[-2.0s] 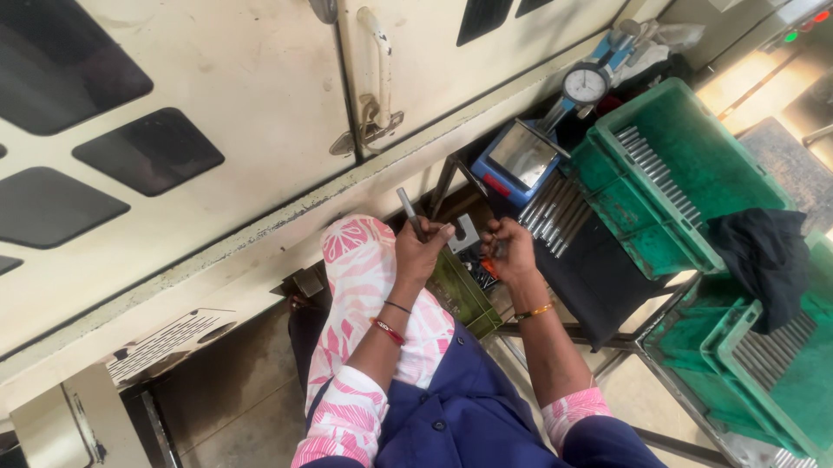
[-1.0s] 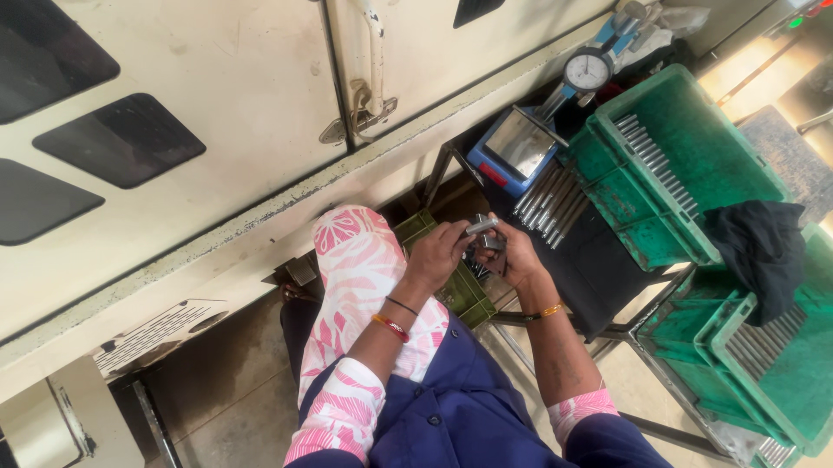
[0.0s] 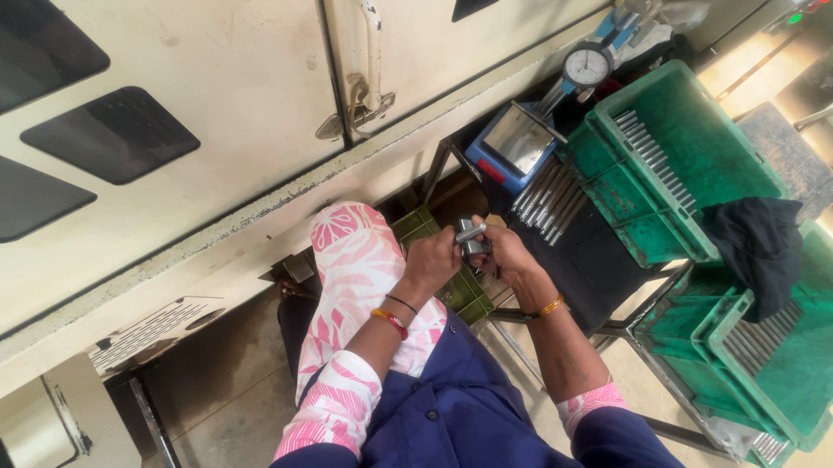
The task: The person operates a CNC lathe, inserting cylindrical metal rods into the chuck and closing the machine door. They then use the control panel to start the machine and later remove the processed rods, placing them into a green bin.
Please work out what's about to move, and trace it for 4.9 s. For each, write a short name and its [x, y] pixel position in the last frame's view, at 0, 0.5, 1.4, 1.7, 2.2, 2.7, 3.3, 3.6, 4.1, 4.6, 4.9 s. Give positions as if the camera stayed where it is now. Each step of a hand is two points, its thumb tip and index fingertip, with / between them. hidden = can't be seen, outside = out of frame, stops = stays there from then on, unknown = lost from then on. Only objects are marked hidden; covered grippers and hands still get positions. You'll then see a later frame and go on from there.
cylindrical metal rod: [469, 234] [468, 243] [467, 251] [455, 230] [407, 214] [429, 213] [478, 221] [477, 221] [460, 233] [450, 231] [451, 235]
small U-shaped metal gauges: [471, 243] [470, 247] [473, 239] [478, 218] [449, 216] [472, 216] [476, 231] [473, 231] [461, 240] [448, 245] [451, 246]
left hand: [457, 244]/[452, 238] [465, 254]/[463, 249] [485, 261]/[455, 264] [480, 249]/[452, 250] [446, 224]/[424, 232] [443, 228]/[438, 222] [458, 235]/[458, 217] [453, 234]/[456, 217] [451, 242]/[446, 234] [445, 226]/[445, 232] [454, 245]/[454, 241]
right hand: [480, 215]/[480, 237] [472, 221]/[465, 249] [482, 216]/[482, 233] [496, 199]/[484, 215] [519, 201]/[511, 212] [486, 200]/[469, 218] [493, 206]/[475, 225] [490, 204]/[472, 222] [474, 216]/[464, 238] [469, 228]/[455, 248] [464, 227]/[452, 247]

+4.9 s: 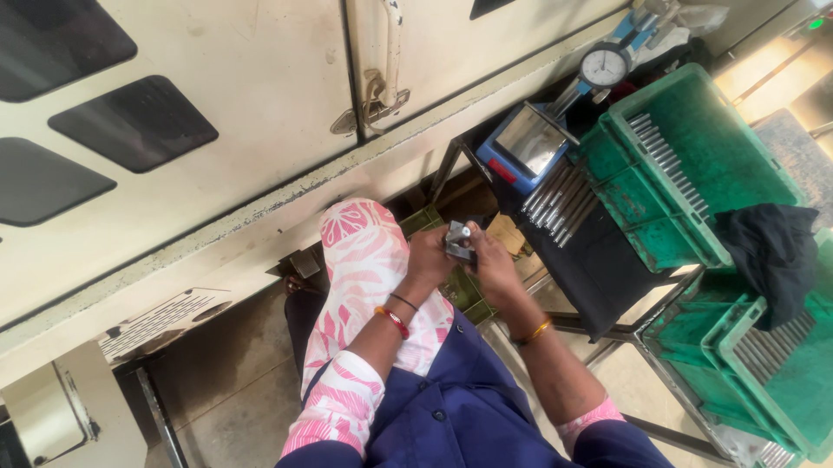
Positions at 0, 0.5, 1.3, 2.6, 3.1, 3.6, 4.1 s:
cylindrical metal rod: [459, 234] [461, 232] [496, 252] [495, 255] [491, 253] [495, 257] [484, 245]
small U-shaped metal gauges: [459, 244] [454, 241] [492, 253] [483, 250] [479, 249] [483, 250] [470, 242]
left hand: [462, 244]/[463, 240] [457, 237]/[456, 238] [497, 276]/[490, 256] [497, 272]/[477, 267] [499, 271]/[481, 270] [497, 271]/[476, 271] [491, 261]/[474, 261]
right hand: [473, 226]/[461, 246] [475, 233]/[456, 243] [497, 226]/[486, 247] [475, 228]/[472, 240] [464, 233]/[463, 239] [466, 233]/[467, 241] [452, 234]/[461, 237]

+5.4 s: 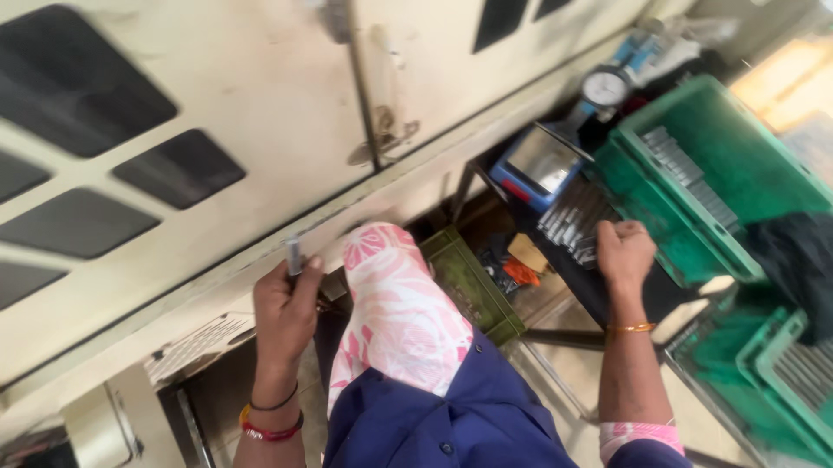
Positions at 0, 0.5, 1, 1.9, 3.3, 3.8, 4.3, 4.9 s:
cylindrical metal rod: [294, 256] [339, 243] [490, 199] [600, 158] [573, 138] [577, 130] [576, 131] [588, 134]
left hand: [318, 259]/[319, 283] [366, 242]/[368, 243] [470, 207]/[416, 116] outside/[369, 14] outside/[378, 26] outside/[381, 27] outside/[380, 27] outside/[349, 24]
right hand: [607, 224]/[610, 233] [557, 229]/[567, 215] [442, 234]/[447, 198] [570, 167]/[579, 162] [544, 162]/[552, 153] [549, 153]/[557, 145] [547, 151]/[556, 143] [566, 142]/[573, 137]

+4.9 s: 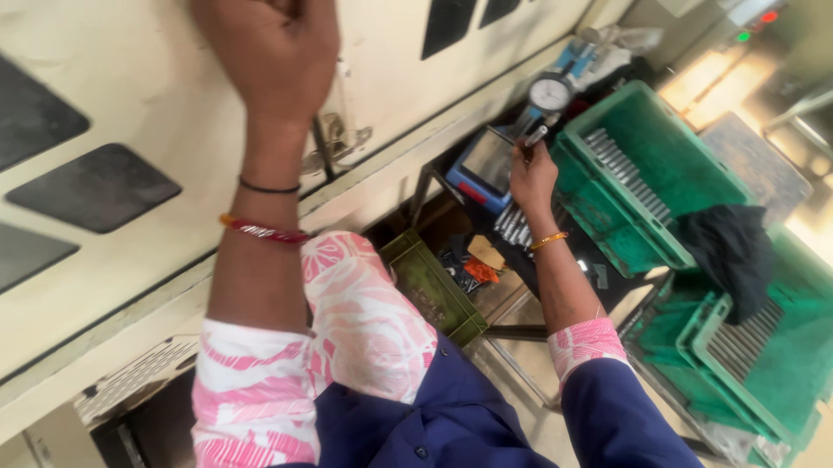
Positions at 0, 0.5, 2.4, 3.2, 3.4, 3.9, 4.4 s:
cylindrical metal rod: [535, 137] [711, 149] hidden hidden hidden hidden [474, 62]
black cloth: [729, 251] [729, 251] [618, 194] [502, 244] [507, 222] [493, 236] hidden
left hand: outside/[288, 28] outside [456, 122]/[408, 58] [539, 305]/[538, 263] [544, 302]/[524, 239] [490, 242]/[482, 225] [453, 114]/[425, 91]
right hand: [515, 144]/[521, 139] [693, 135]/[694, 139] [623, 191]/[689, 132] [550, 206]/[541, 187] [568, 193]/[545, 171] [513, 233]/[488, 213] unknown

